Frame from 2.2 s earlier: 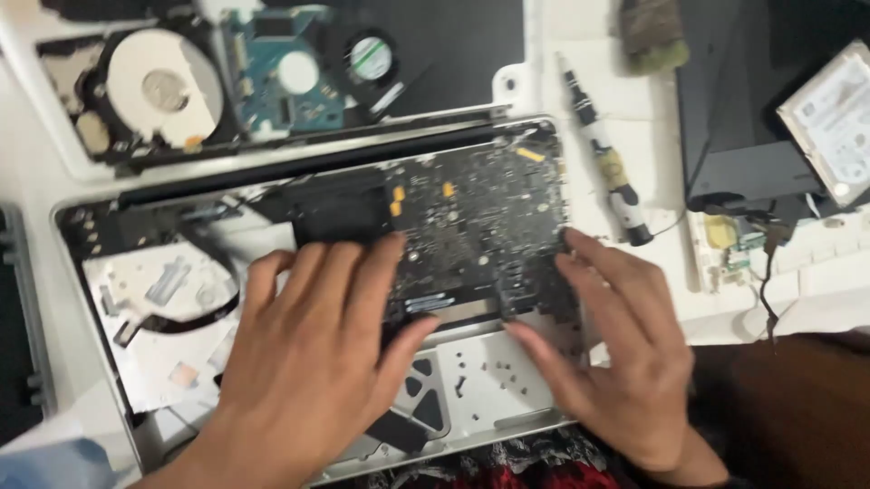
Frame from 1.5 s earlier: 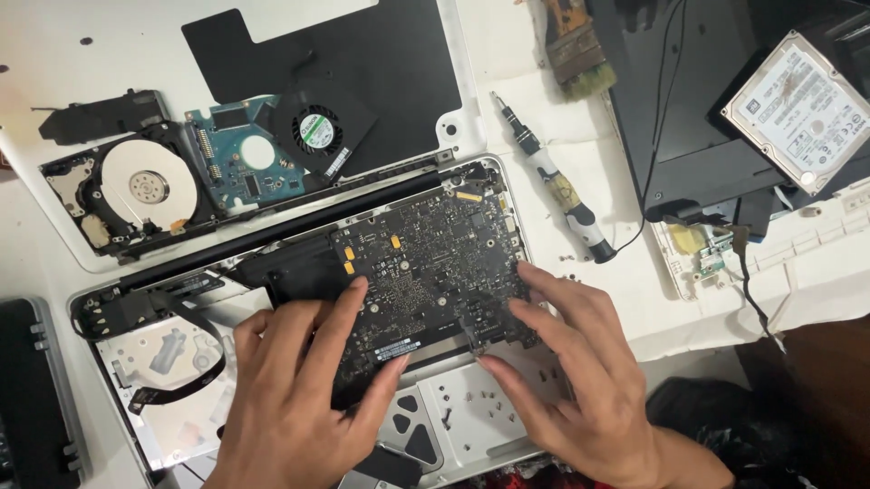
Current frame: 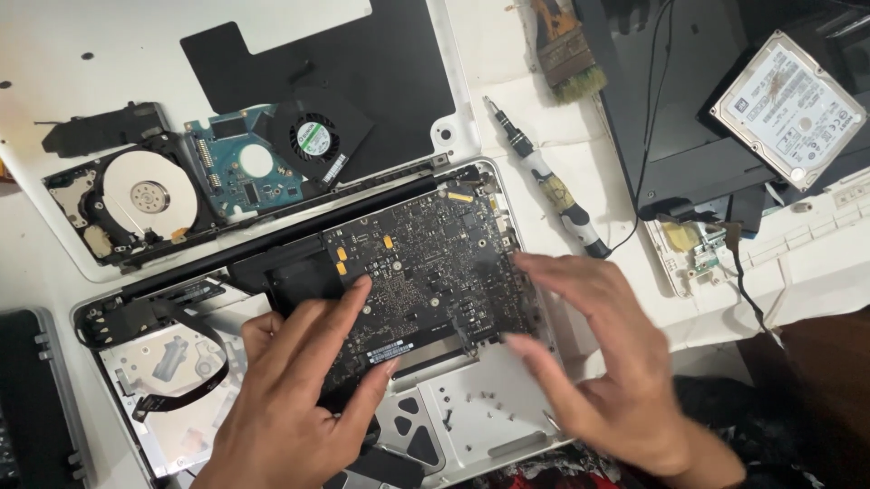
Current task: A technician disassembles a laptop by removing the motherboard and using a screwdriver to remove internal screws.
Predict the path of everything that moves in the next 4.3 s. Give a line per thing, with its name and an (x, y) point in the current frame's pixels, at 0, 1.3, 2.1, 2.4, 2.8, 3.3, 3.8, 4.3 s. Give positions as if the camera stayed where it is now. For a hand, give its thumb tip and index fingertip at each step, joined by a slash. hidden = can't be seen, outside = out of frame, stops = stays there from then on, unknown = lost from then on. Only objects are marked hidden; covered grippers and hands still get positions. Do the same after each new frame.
black laptop motherboard: (405, 285) (401, 282) (401, 289) (403, 285) (401, 288) (380, 305) (382, 310) (392, 318)
small black power connector board with cable: (478, 177) (479, 177) (481, 189) (476, 186) (471, 186) (463, 196) stops
left hand: (390, 369)/(366, 282) (382, 365)/(359, 275) (375, 376)/(354, 286) (377, 372)/(357, 281) (376, 379)/(353, 281) (352, 391)/(328, 290) (356, 395)/(322, 299) (354, 401)/(331, 300)
right hand: (509, 338)/(532, 278) (503, 185)/(489, 176) (488, 192)/(491, 180) (493, 168)/(489, 181) (499, 164)/(479, 183) (481, 192)/(475, 181) (482, 212)/(472, 211) (500, 194)/(470, 201)

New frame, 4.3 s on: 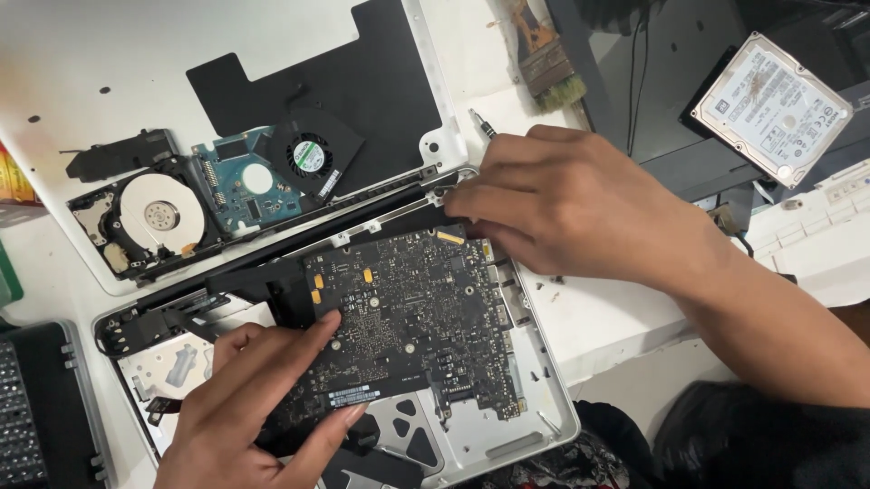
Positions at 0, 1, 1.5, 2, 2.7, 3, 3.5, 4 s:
black laptop motherboard: (387, 327) (397, 295) (412, 286) (414, 282) (416, 286) (417, 285) (419, 288) (421, 292)
small black power connector board with cable: (453, 212) (471, 188) (508, 166) (518, 156) (507, 182) (515, 177) (528, 177) (519, 192)
left hand: (352, 408)/(328, 311) (372, 376)/(349, 285) (397, 374)/(362, 283) (404, 352)/(369, 279) (426, 346)/(377, 289) (428, 347)/(379, 289) (439, 354)/(380, 287) (429, 335)/(386, 296)
right hand: (485, 206)/(456, 214) (478, 172)/(490, 180) (493, 163)/(511, 156) (503, 165)/(515, 151) (510, 181)/(516, 184) (518, 179)/(525, 177) (527, 179)/(550, 175) (528, 234)/(518, 212)

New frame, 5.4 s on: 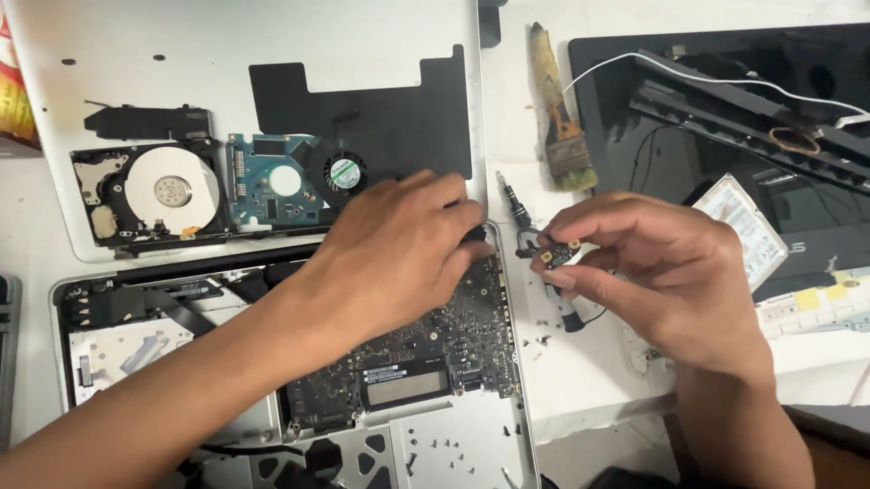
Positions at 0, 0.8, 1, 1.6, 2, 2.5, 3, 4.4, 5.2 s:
small black power connector board with cable: (555, 254) (501, 226) (503, 232) (489, 233) (492, 237) (490, 233) (502, 239) (502, 248) (503, 240)
left hand: (480, 256)/(474, 228) (473, 227)/(466, 229) (473, 230)/(466, 228) (473, 234)/(459, 230) (468, 234)/(454, 235) (470, 234)/(460, 233) (459, 227)/(461, 222) (450, 230)/(447, 236) (456, 226)/(450, 234)
right hand: (559, 277)/(556, 241) (515, 247)/(507, 238) (512, 258)/(501, 228) (509, 263)/(496, 224) (532, 264)/(502, 222) (510, 258)/(497, 223) (514, 260)/(496, 224) (512, 271)/(503, 233) (518, 258)/(504, 228)

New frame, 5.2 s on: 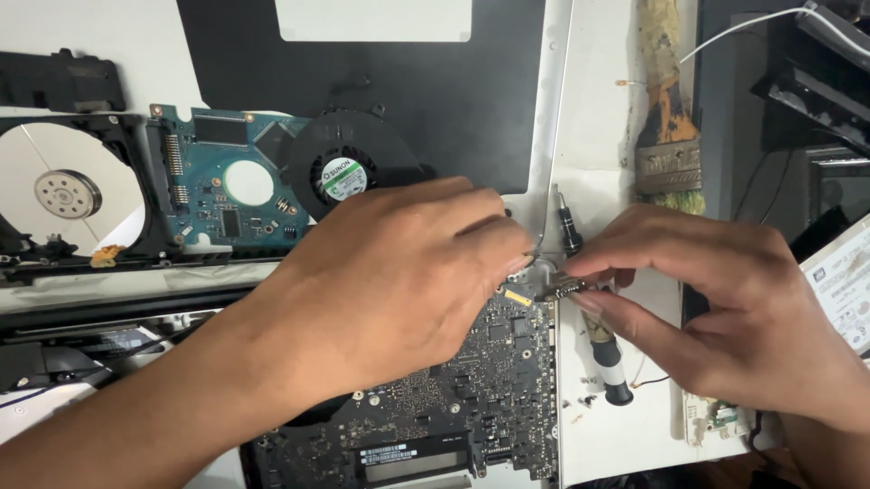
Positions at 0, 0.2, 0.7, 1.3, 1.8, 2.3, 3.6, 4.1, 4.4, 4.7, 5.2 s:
black laptop motherboard: (428, 398) (428, 398) (428, 398) (428, 398) (428, 398) (428, 398) (519, 403) (516, 395) (505, 394) (502, 393) (517, 386)
small black power connector board with cable: (564, 288) (567, 287) (573, 291) (581, 266) (579, 274) (570, 270) (623, 270) (619, 258) (618, 258) (609, 259) (606, 260)
left hand: (498, 259)/(488, 267) (501, 258)/(483, 275) (509, 262)/(494, 265) (510, 265)/(489, 270) (517, 270)/(513, 251) (481, 299)/(508, 285) (510, 357)/(504, 294) (500, 375)/(499, 287) (460, 421)/(487, 294) (465, 435)/(478, 301) (478, 397)/(495, 295)
right hand: (582, 315)/(569, 274) (583, 311)/(578, 274) (588, 310)/(605, 304) (599, 288)/(578, 249) (591, 303)/(581, 277) (582, 295)/(573, 255) (618, 289)/(615, 220) (616, 283)/(619, 208) (617, 283)/(614, 210) (605, 286)/(605, 212) (604, 290)/(603, 219)

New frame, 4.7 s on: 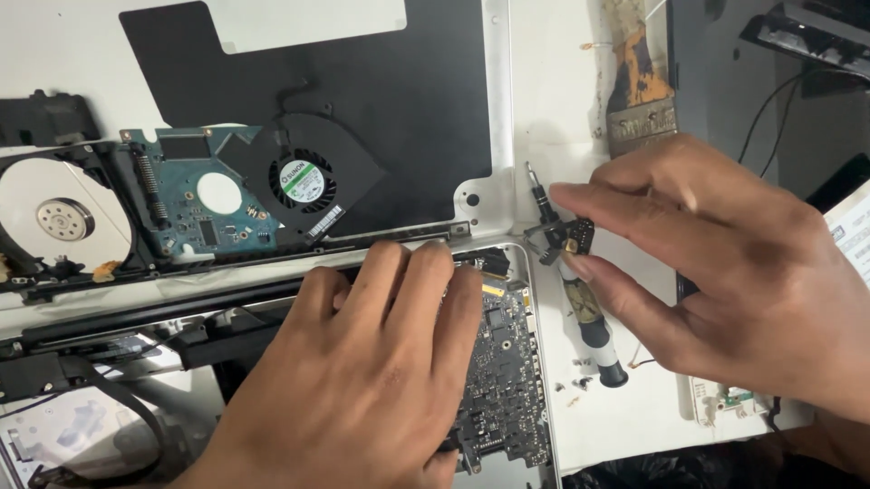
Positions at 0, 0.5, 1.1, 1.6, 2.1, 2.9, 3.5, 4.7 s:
black laptop motherboard: (478, 380) (484, 373) (448, 389) (360, 347) outside (244, 50) (301, 84) (294, 117)
small black power connector board with cable: (576, 236) (574, 238) (578, 230) (589, 219) (586, 230) (577, 232) (587, 215) (541, 286)
left hand: (447, 423)/(446, 290) (446, 386)/(458, 283) outside/(458, 284) (152, 426)/(92, 202) outside (285, 158)/outside (335, 194)/outside (492, 341)/(495, 258)
right hand: (577, 265)/(566, 187) (576, 269)/(564, 195) (577, 263)/(573, 192) (594, 248)/(585, 175) (587, 254)/(581, 181) (586, 267)/(569, 192) (589, 247)/(574, 171) (552, 323)/(521, 260)

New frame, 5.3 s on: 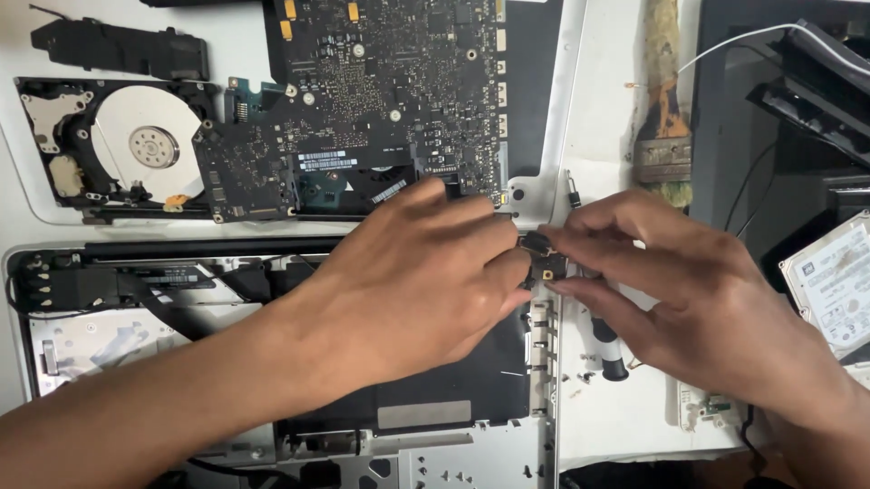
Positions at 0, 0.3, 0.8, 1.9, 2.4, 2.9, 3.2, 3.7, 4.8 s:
small black power connector board with cable: (546, 264) (547, 261) (543, 256) (564, 259) (577, 254) (570, 259) (566, 260) (559, 262) (542, 253)
left hand: (517, 302)/(504, 269) (519, 298)/(502, 271) (529, 292)/(516, 267) (572, 296)/(553, 274) (583, 274)/(570, 258) (578, 276)/(563, 269) (578, 272)/(556, 282) (569, 275)/(548, 284) (532, 296)/(520, 285)
right hand: (563, 301)/(546, 235) (566, 300)/(565, 246) (583, 306)/(584, 264) (612, 288)/(609, 300) (619, 302)/(615, 320) (575, 295)/(586, 328) (580, 289)/(586, 318) (592, 283)/(589, 300) (608, 270)/(561, 254)

